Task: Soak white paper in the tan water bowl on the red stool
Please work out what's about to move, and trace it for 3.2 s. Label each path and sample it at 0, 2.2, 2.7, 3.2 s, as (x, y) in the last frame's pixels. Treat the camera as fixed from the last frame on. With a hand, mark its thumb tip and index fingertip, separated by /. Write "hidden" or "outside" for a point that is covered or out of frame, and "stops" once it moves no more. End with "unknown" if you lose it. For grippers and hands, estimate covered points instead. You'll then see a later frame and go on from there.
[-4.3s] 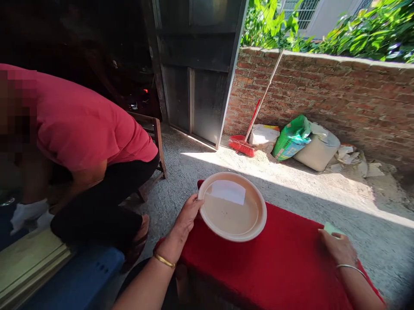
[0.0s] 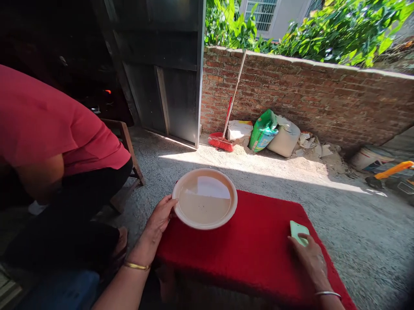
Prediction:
light green scrub brush: (299, 233) hidden hidden (266, 263)

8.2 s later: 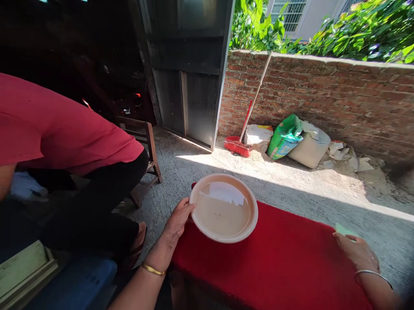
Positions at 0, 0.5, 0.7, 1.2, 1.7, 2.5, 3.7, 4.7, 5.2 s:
light green scrub brush: (345, 232) (262, 209) (316, 224) (259, 223) (340, 252) (282, 219) (278, 217) stops
left hand: (199, 204)/(196, 200) (199, 204)/(196, 201) (199, 204)/(196, 201) (199, 204)/(196, 202) (199, 204)/(196, 201) (228, 202)/(226, 189) unknown
right hand: (336, 227)/(342, 234) (260, 214)/(263, 210) (309, 226)/(313, 226) (253, 229)/(256, 223) (329, 247)/(335, 251) (278, 229)/(281, 221) (275, 222)/(278, 217) stops

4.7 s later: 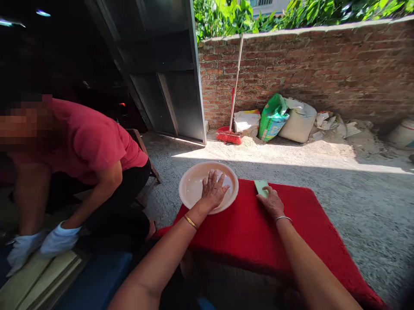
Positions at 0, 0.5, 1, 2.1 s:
light green scrub brush: (262, 189) (261, 188) (261, 189) (257, 213)
left hand: (226, 185)/(224, 174) (251, 207)/(255, 201) outside (191, 191)/(188, 187)
right hand: (259, 194)/(262, 189) (258, 195)/(262, 189) (258, 195)/(262, 189) (258, 224)/(257, 216)

